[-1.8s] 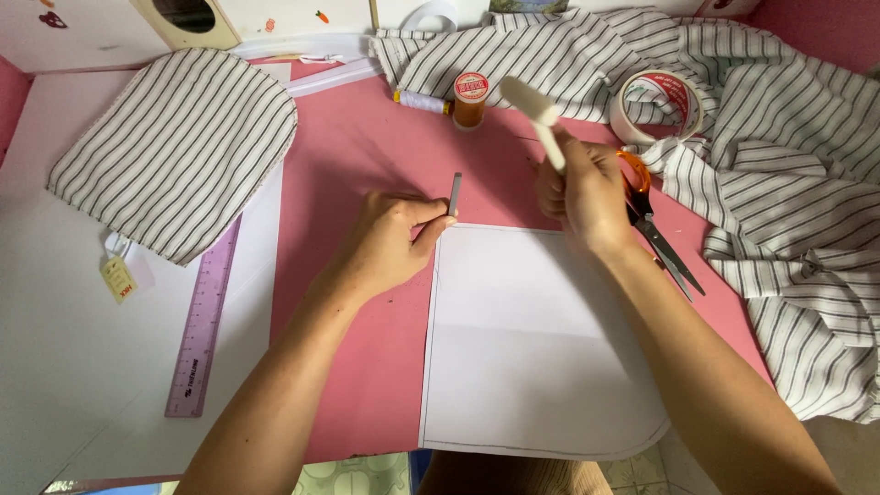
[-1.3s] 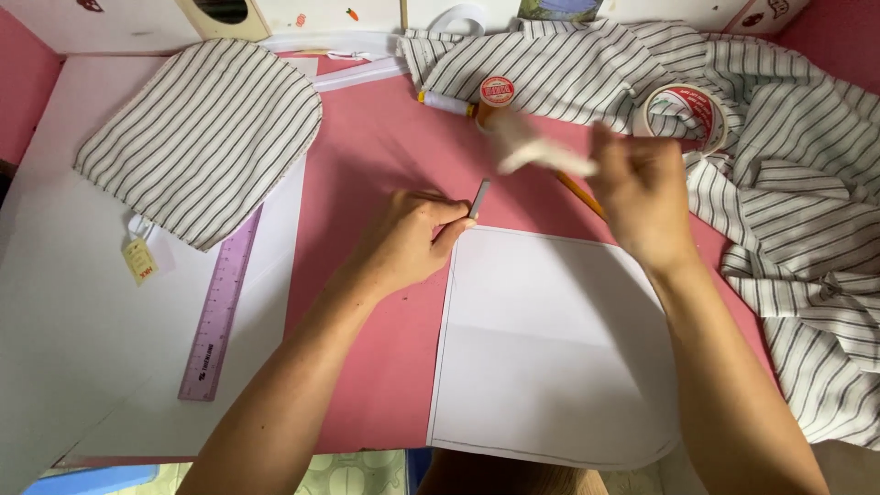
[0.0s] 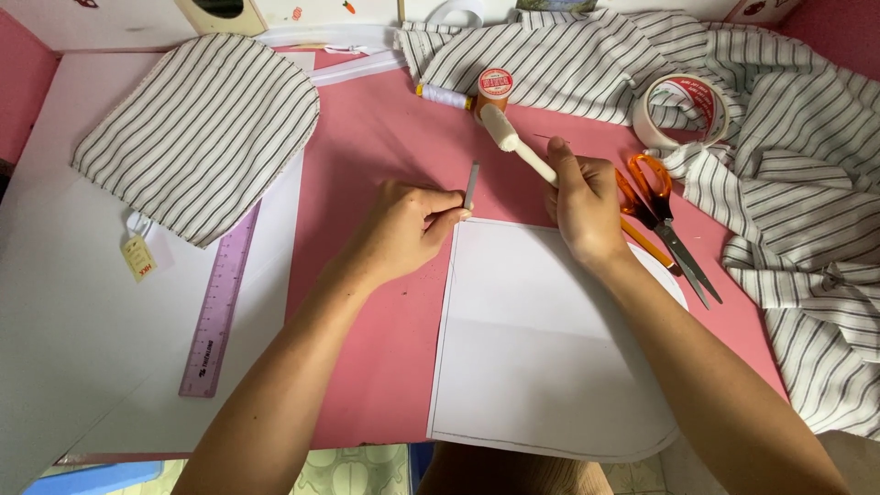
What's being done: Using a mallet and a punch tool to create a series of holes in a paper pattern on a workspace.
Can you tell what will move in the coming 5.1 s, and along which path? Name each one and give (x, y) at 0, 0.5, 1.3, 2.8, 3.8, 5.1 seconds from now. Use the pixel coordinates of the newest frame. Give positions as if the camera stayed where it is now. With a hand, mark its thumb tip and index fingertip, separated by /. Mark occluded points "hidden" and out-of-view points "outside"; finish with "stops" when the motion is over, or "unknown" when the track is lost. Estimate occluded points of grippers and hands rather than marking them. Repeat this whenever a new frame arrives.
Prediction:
white mallet: (524, 151) (524, 150) (524, 151) (505, 166) (501, 168) (498, 168)
metal punch tool: (470, 188) (469, 188) (471, 190) (454, 177) (459, 184) (463, 191)

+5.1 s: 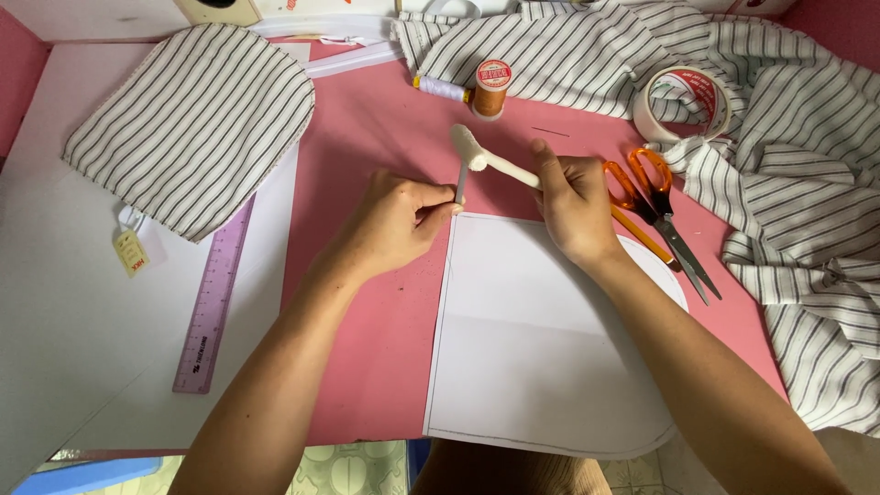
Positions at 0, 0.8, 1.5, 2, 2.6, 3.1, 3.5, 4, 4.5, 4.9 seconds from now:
white mallet: (496, 162) (590, 100) (543, 152) (504, 141) (553, 172) (583, 101) (549, 77) (538, 79) (536, 83) (533, 102)
metal punch tool: (461, 186) (471, 188) (470, 190) (446, 160) (426, 138) (477, 157) (496, 166) (505, 166) (508, 172) (511, 177)
white paper pattern: (546, 331) (546, 331) (546, 331) (546, 331) (478, 340) (454, 333) stops
left hand: (448, 209)/(462, 200) (447, 210)/(468, 203) (446, 212)/(467, 200) (449, 198)/(463, 183) (443, 177)/(452, 164) (483, 189)/(498, 173) (494, 190)/(502, 194) (502, 191)/(505, 201) (502, 196)/(506, 199) (503, 201)/(506, 200)
right hand: (539, 141)/(546, 205) (592, 113)/(598, 179) (580, 134)/(592, 191) (491, 208)/(552, 207) (528, 239)/(549, 254) (563, 162)/(576, 200) (536, 131)/(541, 168) (535, 135)/(536, 173) (531, 138)/(532, 175) (586, 101)/(572, 174)

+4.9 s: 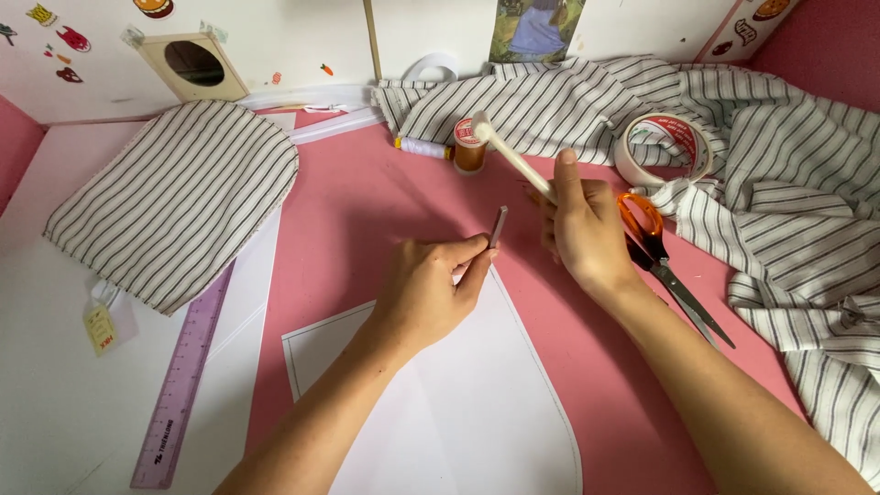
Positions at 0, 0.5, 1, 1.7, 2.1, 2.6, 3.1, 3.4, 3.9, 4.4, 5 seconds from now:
white mallet: (512, 155) (567, 166) (612, 163) (555, 157) (560, 177) (624, 149) (565, 161) (556, 166) (584, 146) (636, 137) (565, 169)
metal punch tool: (496, 230) (494, 229) (491, 233) (494, 232) (495, 231) (490, 231) (464, 212) (486, 223) (490, 229) (490, 232) (466, 216)
left hand: (489, 255)/(493, 253) (487, 257)/(494, 249) (484, 254)/(485, 257) (488, 255)/(489, 258) (488, 253)/(489, 253) (484, 254)/(482, 262) (474, 240)/(482, 248) (483, 249)/(474, 265) (482, 252)/(480, 262) (483, 253)/(482, 261) (471, 247)/(482, 256)
right hand: (564, 152)/(558, 224) (586, 166)/(620, 220) (627, 156)/(590, 188) (640, 116)/(664, 189) (634, 128)/(670, 198) (627, 144)/(638, 184) (609, 140)/(638, 183) (605, 138)/(647, 192) (617, 132)/(648, 183) (654, 121)/(667, 176) (620, 128)/(644, 199)

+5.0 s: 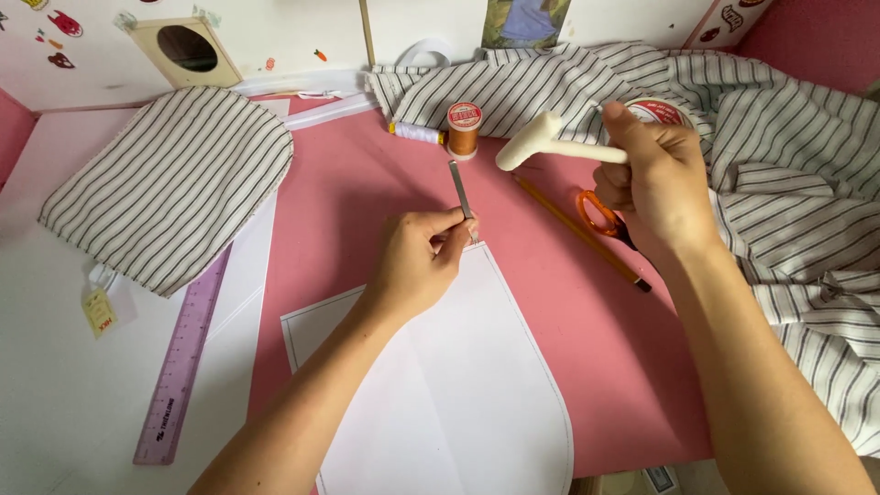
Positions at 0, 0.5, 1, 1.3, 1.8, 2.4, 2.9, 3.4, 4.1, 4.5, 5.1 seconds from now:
white mallet: (558, 147) (544, 155) (547, 153) (568, 157) (526, 200) (554, 144) (547, 149) (619, 106) (514, 151) (515, 150) (503, 182)
metal punch tool: (462, 197) (480, 207) (482, 209) (484, 213) (480, 228) (463, 197) (476, 211) (476, 212) (452, 196) (469, 209) (473, 215)
left hand: (468, 227)/(478, 236) (473, 233)/(471, 256) (477, 231)/(477, 241) (477, 235)/(473, 245) (478, 236)/(484, 232) (464, 227)/(464, 253) (472, 235)/(470, 255) (475, 235)/(477, 235) (457, 228)/(472, 233) (466, 232)/(467, 256) (470, 238)/(471, 249)
right hand: (611, 106)/(635, 175) (601, 113)/(623, 179) (602, 110)/(653, 172) (603, 121)/(607, 154) (580, 138)/(628, 200) (590, 110)/(622, 177) (595, 115)/(617, 177) (634, 106)/(624, 138) (569, 132)/(567, 202) (573, 133)/(569, 205) (569, 129)/(585, 207)

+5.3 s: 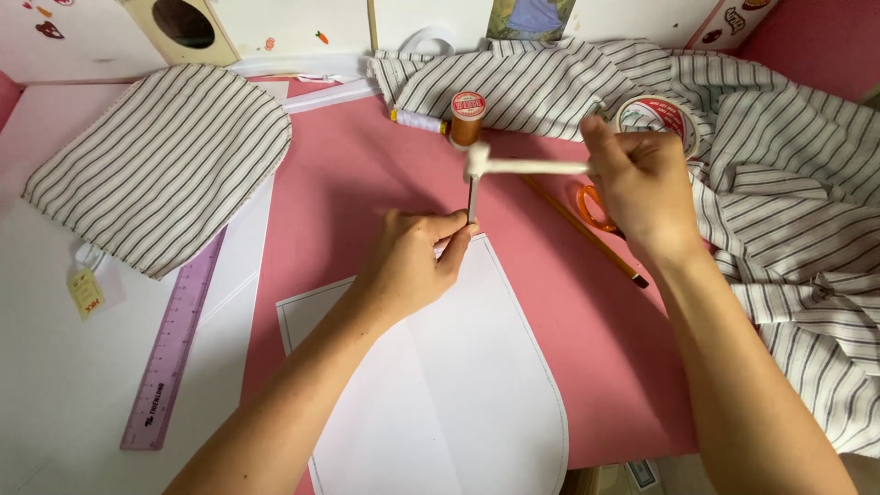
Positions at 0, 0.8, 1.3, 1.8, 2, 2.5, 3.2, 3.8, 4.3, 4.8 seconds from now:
white mallet: (513, 166) (488, 161) (535, 124) (577, 98) (578, 97) (579, 96) (579, 95) (576, 96) (571, 98) (567, 101)
metal punch tool: (473, 201) (455, 196) (468, 198) (465, 199) (464, 198) (461, 195) (478, 199) stops
right hand: (588, 116)/(599, 189) (548, 143)/(552, 207) (592, 116)/(585, 185) (624, 100)/(617, 163) (627, 98)/(623, 172) (630, 98)/(624, 168) (633, 95)/(627, 169) (631, 94)/(629, 165) (625, 97)/(622, 166) (625, 97)/(626, 175)

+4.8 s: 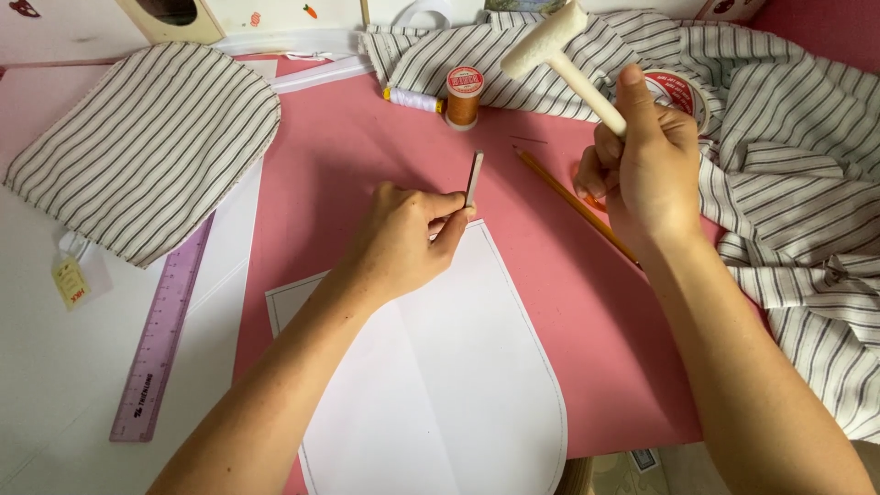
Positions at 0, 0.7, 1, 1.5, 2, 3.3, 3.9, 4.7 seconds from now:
white mallet: (569, 73) (527, 142) (663, 89) (573, 102) (505, 157) (597, 115) (549, 104) (502, 139)
metal punch tool: (473, 182) (469, 191) (471, 191) (457, 183) (458, 193) (467, 193) (464, 191) (466, 185)
left hand: (462, 208)/(461, 225) (462, 215)/(470, 215) (463, 215)/(460, 228) (457, 211)/(462, 232) (451, 205)/(445, 235) (460, 219)/(470, 217) (456, 216)/(465, 212) (452, 212)/(452, 235)
right hand: (632, 68)/(632, 153) (594, 88)/(642, 166) (654, 74)/(673, 129) (589, 70)/(606, 155) (512, 131)/(551, 203) (608, 90)/(642, 146) (600, 73)/(609, 136) (516, 119)/(550, 195)

